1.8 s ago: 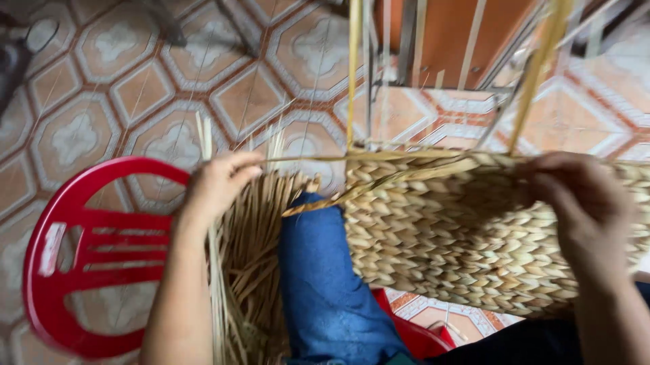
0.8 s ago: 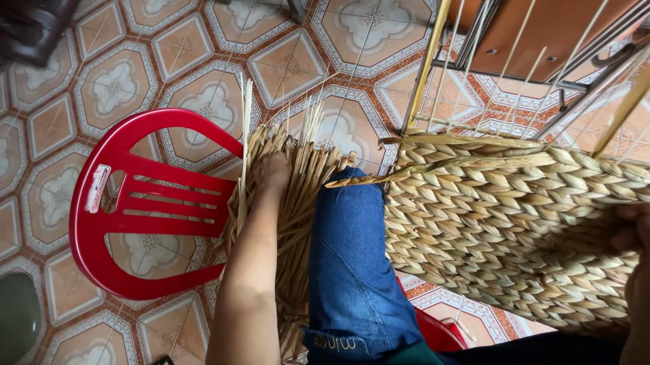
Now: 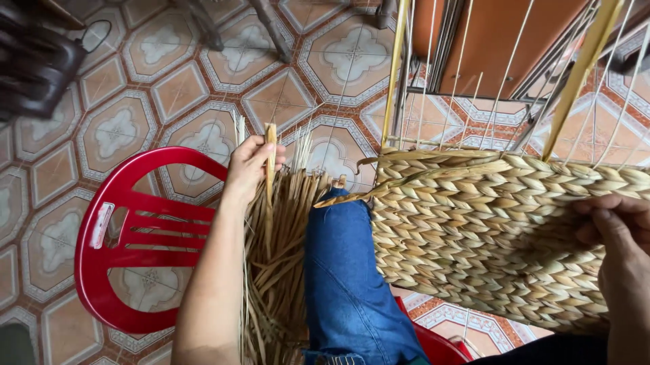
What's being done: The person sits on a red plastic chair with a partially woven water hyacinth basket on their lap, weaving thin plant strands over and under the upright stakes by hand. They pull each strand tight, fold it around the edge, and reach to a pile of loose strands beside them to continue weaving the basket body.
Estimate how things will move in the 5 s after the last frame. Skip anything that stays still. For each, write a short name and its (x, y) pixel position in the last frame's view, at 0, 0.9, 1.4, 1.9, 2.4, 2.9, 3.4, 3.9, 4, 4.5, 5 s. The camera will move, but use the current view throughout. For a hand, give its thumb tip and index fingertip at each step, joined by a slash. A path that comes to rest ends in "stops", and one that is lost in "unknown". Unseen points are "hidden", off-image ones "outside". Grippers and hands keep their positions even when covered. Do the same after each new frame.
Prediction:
woven water hyacinth basket: (513, 235) (511, 237) (505, 236) (503, 234) (497, 230) (500, 233) (501, 235) (506, 234) (504, 232) (502, 234) (498, 237)
dried water hyacinth strand: (269, 188) (340, 182) (343, 167) (344, 176) (366, 125) (455, 111) (358, 177) (355, 208) (351, 203) (358, 163) (374, 104)
left hand: (269, 144)/(274, 142) (466, 162)/(462, 154) (469, 165)/(464, 156) (439, 168)/(444, 151) (449, 160)/(421, 159) (447, 132)/(456, 133) (430, 177)/(416, 163) (442, 186)/(434, 174) (446, 180)/(439, 171) (416, 159)/(420, 152) (413, 166)/(414, 153)
right hand: (601, 208)/(597, 204) (497, 173)/(506, 170) (480, 199)/(489, 191) (479, 141)/(484, 133) (459, 151)/(463, 141) (467, 145)/(468, 141) (457, 147)/(459, 142) (458, 147)/(462, 139) (458, 146)/(461, 136) (453, 155)/(449, 135) (446, 148)/(450, 139)

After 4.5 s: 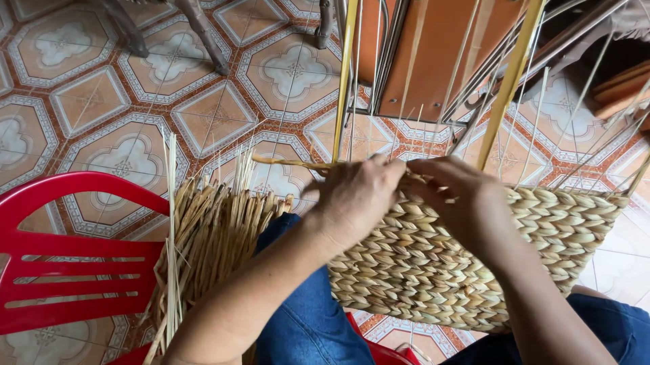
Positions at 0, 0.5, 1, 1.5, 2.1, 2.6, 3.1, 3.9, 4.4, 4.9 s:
dried water hyacinth strand: (330, 182) (347, 125) (386, 101) (382, 183) (309, 194) (339, 130) (327, 160) (352, 187) hidden hidden
left hand: (387, 181)/(390, 173) (385, 188)/(386, 176) (402, 179)/(403, 174) (371, 188)/(358, 169) (376, 196)/(366, 180) (397, 211)/(381, 200) (346, 159)/(366, 165) (345, 177)/(342, 170) (357, 191)/(359, 177) (363, 184)/(352, 182)
right hand: (423, 179)/(419, 160) (415, 171)/(419, 163) (426, 171)/(426, 166) (405, 178)/(410, 168) (424, 175)/(426, 159) (392, 173)/(396, 165) (396, 170)/(399, 164) (389, 171)/(396, 166) (405, 179)/(398, 164) (375, 171)/(381, 159)

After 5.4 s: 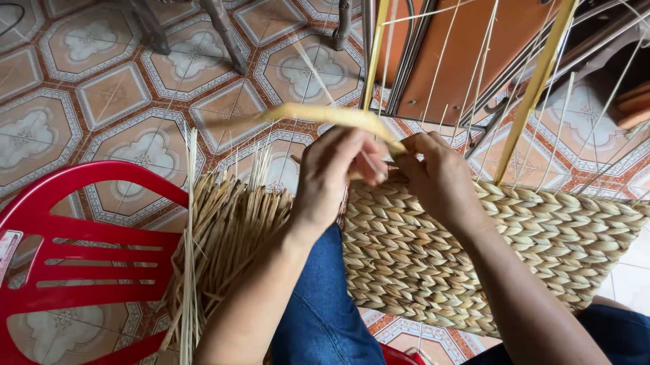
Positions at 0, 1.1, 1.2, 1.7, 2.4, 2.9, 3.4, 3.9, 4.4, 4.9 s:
left hand: (354, 137)/(374, 148) (349, 183)/(360, 171) (346, 179)/(351, 169) (301, 159)/(305, 158) (367, 158)/(366, 160) (352, 176)/(336, 157) (353, 195)/(355, 167) (342, 172)/(325, 164) (353, 190)/(348, 190) (350, 164)/(363, 161)
right hand: (403, 158)/(402, 154) (398, 162)/(406, 150) (404, 165)/(407, 157) (367, 182)/(369, 161) (383, 157)/(385, 156) (369, 167)/(368, 159) (380, 160)/(382, 141) (351, 176)/(353, 160) (363, 165)/(364, 155) (379, 184)/(362, 164)

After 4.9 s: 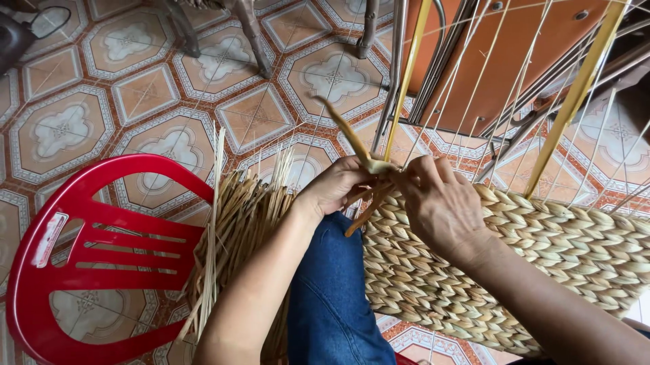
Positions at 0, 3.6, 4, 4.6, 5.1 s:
woven water hyacinth basket: (506, 276) (494, 259) (494, 259) (497, 270) (498, 272)
long dried water hyacinth strand: hidden (352, 158) (330, 161) (209, 109) (289, 157)
left hand: (378, 169)/(391, 166) (329, 154)/(337, 149) (293, 142)/(307, 148) (299, 156)/(295, 181) (384, 209)/(380, 193)

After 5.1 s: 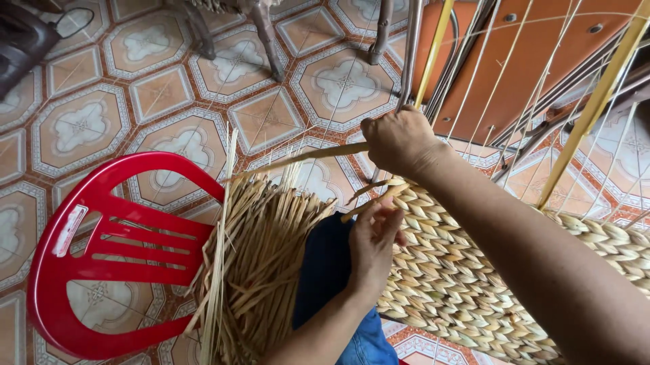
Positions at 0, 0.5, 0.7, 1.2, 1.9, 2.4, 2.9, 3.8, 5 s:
long dried water hyacinth strand: (305, 156) (266, 98) (260, 91) (239, 190) (353, 169) (310, 160) (388, 264) (435, 221) (555, 223)
left hand: (398, 211)/(394, 196) (399, 176)/(396, 172) (384, 165)/(386, 171) (389, 160)/(390, 161) (388, 157)/(404, 159) (388, 170)/(392, 149) (403, 174)/(412, 164) (422, 160)/(422, 152) (425, 155)/(423, 153)
right hand: (376, 140)/(382, 139) (367, 132)/(377, 126) (367, 130)/(376, 122) (405, 135)/(400, 125) (409, 168)/(421, 129) (417, 182)/(424, 180) (399, 220)/(397, 216) (423, 199)/(410, 180) (424, 213)/(412, 190)

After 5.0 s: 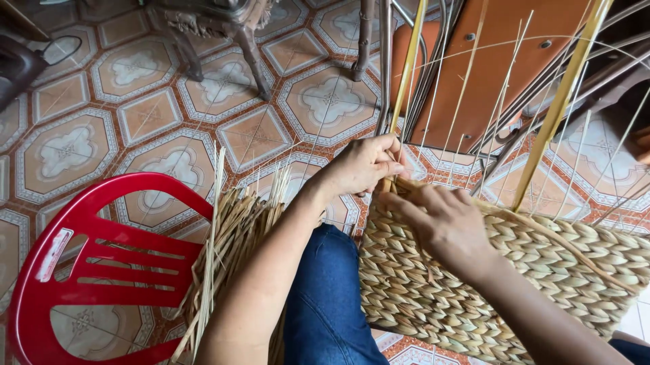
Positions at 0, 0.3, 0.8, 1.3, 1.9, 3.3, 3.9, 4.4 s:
woven water hyacinth basket: (496, 284) (497, 280) (498, 279) (500, 279) (499, 283) (481, 272) (463, 261) (472, 265)
long dried water hyacinth strand: (523, 220) (525, 220) (526, 220) (545, 240) hidden (448, 213) (454, 220) (455, 222)
left hand: (403, 164)/(401, 162) (399, 166)/(401, 165) (400, 168)/(408, 170) (406, 173)/(408, 167) (415, 178)/(424, 175) (337, 150)/(343, 141) (273, 214)/(266, 214) (256, 205)/(254, 203)
right hand: (405, 218)/(392, 196) (417, 196)/(406, 182) (406, 202)/(405, 181) (434, 172)/(428, 152) (421, 189)/(430, 177) (480, 200)/(480, 203) (486, 212)/(483, 206) (478, 207)/(478, 201)

